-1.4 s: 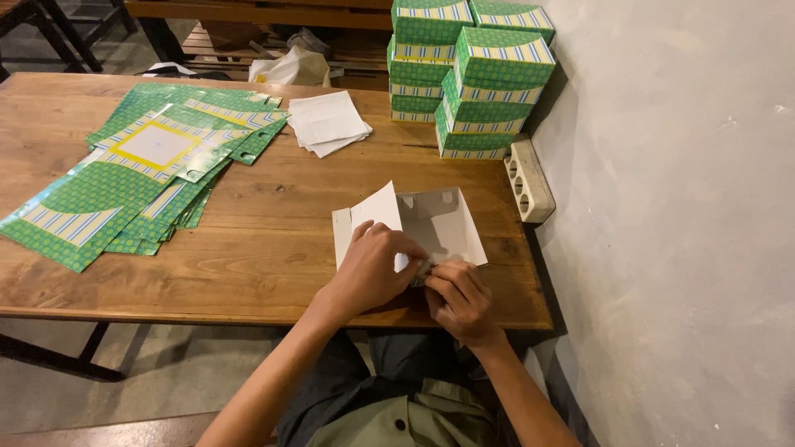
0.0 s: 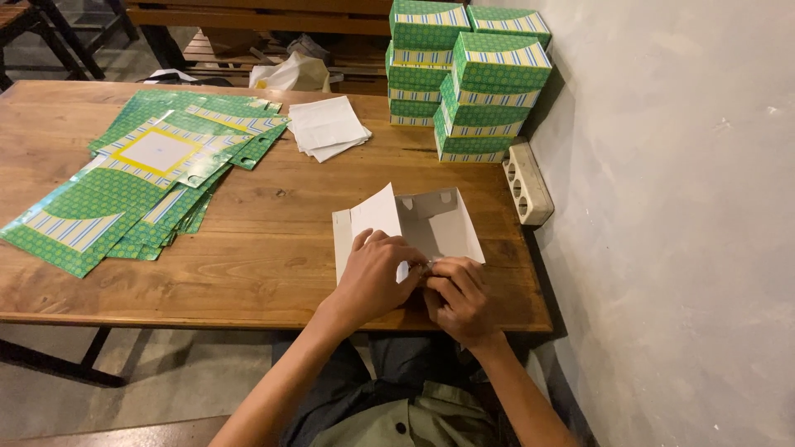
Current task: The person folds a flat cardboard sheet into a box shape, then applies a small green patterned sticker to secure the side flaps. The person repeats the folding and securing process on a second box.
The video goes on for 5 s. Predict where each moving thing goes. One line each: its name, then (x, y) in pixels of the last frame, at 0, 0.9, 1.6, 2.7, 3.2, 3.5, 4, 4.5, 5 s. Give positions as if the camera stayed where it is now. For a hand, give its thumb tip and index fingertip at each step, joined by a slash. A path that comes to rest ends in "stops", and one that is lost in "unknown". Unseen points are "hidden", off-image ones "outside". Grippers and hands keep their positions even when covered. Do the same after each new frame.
green patterned cardboard box with white interior: (411, 237) (413, 239) (404, 253) (405, 251) (401, 252) (401, 253) (400, 250) (386, 260) (386, 259)
left hand: (417, 272)/(421, 265) (417, 277)/(421, 267) (410, 277)/(417, 272) (411, 278)/(417, 274) (408, 277)/(413, 272) (410, 279)/(413, 273) (408, 280)/(413, 276) (411, 287)/(410, 281) (413, 296)/(410, 286)
right hand: (420, 272)/(427, 288) (426, 273)/(426, 285) (428, 274)/(430, 284) (424, 281)/(425, 292) (426, 281)/(423, 292) (425, 280)/(422, 291) (426, 282)/(420, 293) stops

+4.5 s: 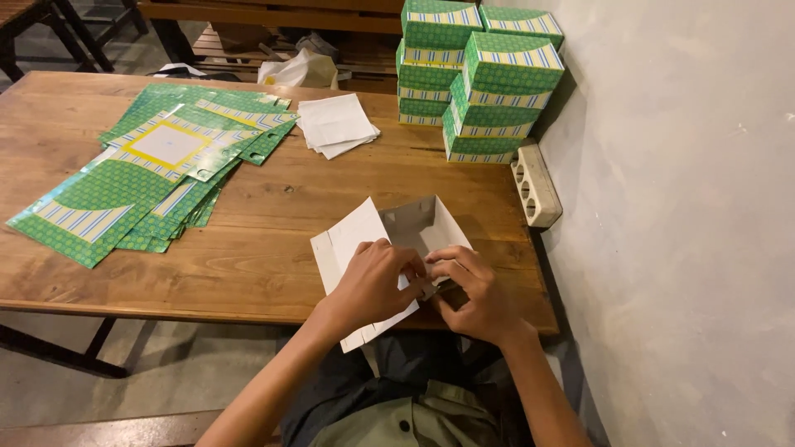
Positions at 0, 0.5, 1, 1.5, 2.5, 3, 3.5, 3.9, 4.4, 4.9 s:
green patterned cardboard box with white interior: (395, 258) (396, 257) (394, 258) (401, 256) (398, 240) (402, 235) (410, 219) stops
left hand: (420, 286)/(418, 280) (422, 295)/(419, 286) (424, 302)/(419, 273) (411, 294)/(416, 270) (362, 263)/(375, 256) (369, 220)/(351, 185) (359, 212)/(361, 203) (452, 184)/(432, 216) (447, 178)/(437, 177) (427, 185)/(427, 176)
right hand: (432, 288)/(429, 283) (432, 287)/(437, 292) (430, 299)/(425, 279) (419, 290)/(428, 290) (449, 229)/(446, 217) (436, 179)/(437, 195) (452, 186)/(457, 184) (450, 190)/(452, 188) (459, 188)/(452, 179) (459, 181)/(460, 166)

